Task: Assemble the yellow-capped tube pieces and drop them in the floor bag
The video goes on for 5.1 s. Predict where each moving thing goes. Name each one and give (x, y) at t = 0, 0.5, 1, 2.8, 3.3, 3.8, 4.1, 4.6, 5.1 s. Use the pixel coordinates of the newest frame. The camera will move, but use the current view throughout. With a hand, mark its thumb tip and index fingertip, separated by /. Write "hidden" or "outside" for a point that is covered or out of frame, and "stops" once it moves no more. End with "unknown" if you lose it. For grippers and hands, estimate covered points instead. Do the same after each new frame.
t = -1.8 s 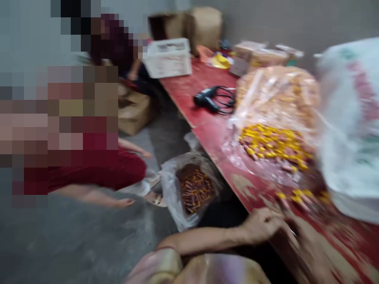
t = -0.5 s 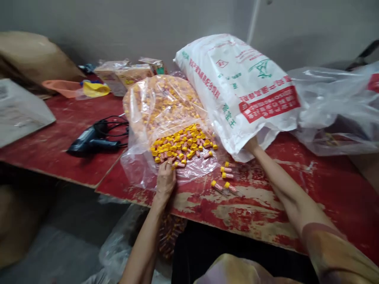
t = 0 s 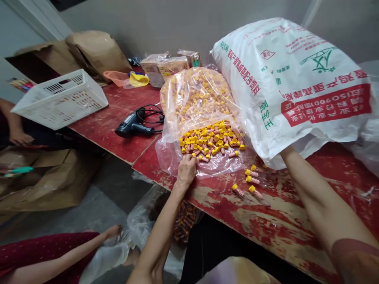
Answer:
yellow-capped pink tube: hidden hidden hidden (232, 183) (231, 184) (225, 181) (245, 193) (251, 203) (259, 215)
clear plastic tube: hidden hidden hidden hidden hidden (289, 147) (280, 194) (267, 209) (267, 222)

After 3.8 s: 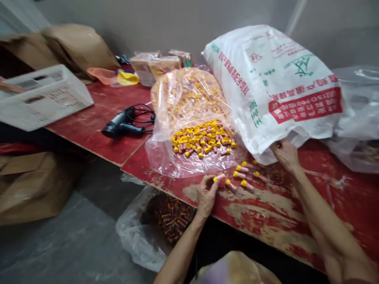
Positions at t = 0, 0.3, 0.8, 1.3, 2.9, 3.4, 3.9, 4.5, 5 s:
yellow-capped pink tube: (219, 178) (238, 189) (244, 199) (252, 209) (267, 185) stops
yellow-capped pink tube: hidden hidden hidden hidden (208, 151) (211, 167) (219, 177) (254, 202) (268, 214)
clear plastic tube: (277, 145) (270, 188) (258, 203) (259, 214) hidden hidden hidden hidden hidden
left hand: (219, 183)/(216, 178) (236, 193)/(232, 186) (242, 202)/(238, 194) (245, 210)/(250, 200) (210, 155)/(212, 151) (211, 168)/(207, 164) (219, 179)/(215, 174) (250, 203)/(246, 194) (253, 211)/(260, 206)
right hand: (276, 148)/(279, 144) (274, 192)/(277, 184) (261, 213)/(256, 191) (252, 213)/(243, 204) unknown

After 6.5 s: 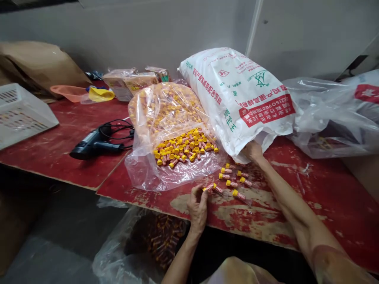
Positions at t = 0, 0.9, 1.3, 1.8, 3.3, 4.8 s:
yellow-capped pink tube: (208, 188) (237, 206) (251, 211) hidden hidden hidden
yellow-capped pink tube: (218, 189) (218, 189) (218, 189) hidden (229, 195) hidden
left hand: (206, 191)/(203, 186) (230, 206)/(231, 200) (241, 218)/(245, 204) (216, 189)/(221, 186) (225, 194)/(230, 189) unknown
right hand: (240, 148)/(241, 146) (237, 209)/(234, 205) (251, 209)/(248, 209) (265, 201)/(266, 204) (247, 198)/(242, 186) unknown

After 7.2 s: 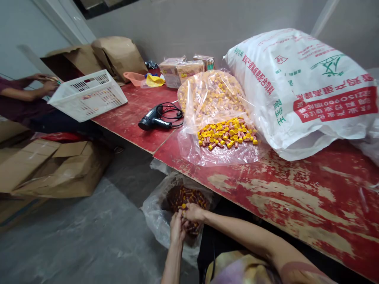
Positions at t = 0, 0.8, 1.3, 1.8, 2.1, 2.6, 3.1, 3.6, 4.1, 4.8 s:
yellow-capped pink tube: hidden (215, 149) (227, 159) (227, 160) (235, 164) (270, 184) (274, 196) (262, 193) (227, 197) (190, 202)
clear plastic tube: hidden hidden hidden hidden (304, 160) (280, 187) (279, 201) hidden hidden hidden
left hand: (183, 208)/(182, 210) (216, 149)/(215, 147) (228, 159)/(226, 159) (228, 159)/(225, 159) (237, 165)/(233, 161) (271, 187)/(264, 182) (272, 200)/(275, 193) (262, 193)/(262, 187) (259, 188)/(258, 186) (187, 196)/(188, 196)
right hand: (185, 216)/(183, 214) (299, 152)/(292, 150) (287, 130)/(289, 122) unknown

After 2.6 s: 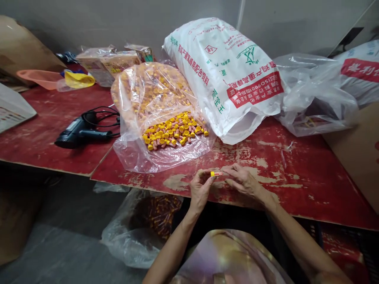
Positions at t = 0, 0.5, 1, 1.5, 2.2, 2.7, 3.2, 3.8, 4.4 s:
yellow-capped pink tube: (216, 174) (221, 183) (214, 183) (186, 197) (150, 216) hidden hidden hidden hidden
yellow-capped pink tube: hidden hidden hidden hidden hidden (177, 137) (208, 156) (207, 173) (220, 147)
clear plastic tube: (224, 174) (225, 185) hidden hidden hidden hidden hidden hidden hidden
clear plastic tube: hidden hidden hidden hidden hidden (249, 135) (232, 165) (219, 178) hidden
left hand: (215, 177)/(211, 173) (218, 188)/(221, 180) (213, 183)/(213, 177) (205, 180)/(208, 177) (145, 211)/(147, 210) (184, 141)/(183, 140) (206, 164)/(206, 163) (211, 180)/(214, 168) (166, 146)/(165, 145)
right hand: (229, 180)/(220, 171) (222, 186)/(216, 183) (228, 178)/(228, 179) (209, 186)/(204, 182) (234, 120)/(235, 114) (240, 135)/(245, 130) (225, 167)/(221, 160) (214, 175)/(211, 174) (235, 147)/(231, 145)

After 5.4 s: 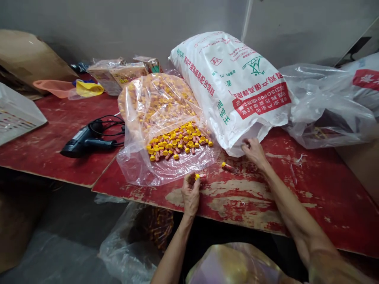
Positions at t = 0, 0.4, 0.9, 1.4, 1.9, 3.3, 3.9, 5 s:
yellow-capped pink tube: (200, 176) (219, 179) (221, 182) (227, 187) (224, 187) (195, 171) (220, 182) (224, 180)
clear plastic tube: hidden (243, 184) (245, 180) (236, 190) (227, 192) hidden hidden hidden
left hand: (200, 178)/(196, 174) (220, 182)/(215, 177) (221, 184)/(217, 180) (224, 189)/(224, 186) (222, 186)/(223, 186) (194, 173)/(191, 167) (219, 187)/(215, 183) (188, 153)/(187, 151)

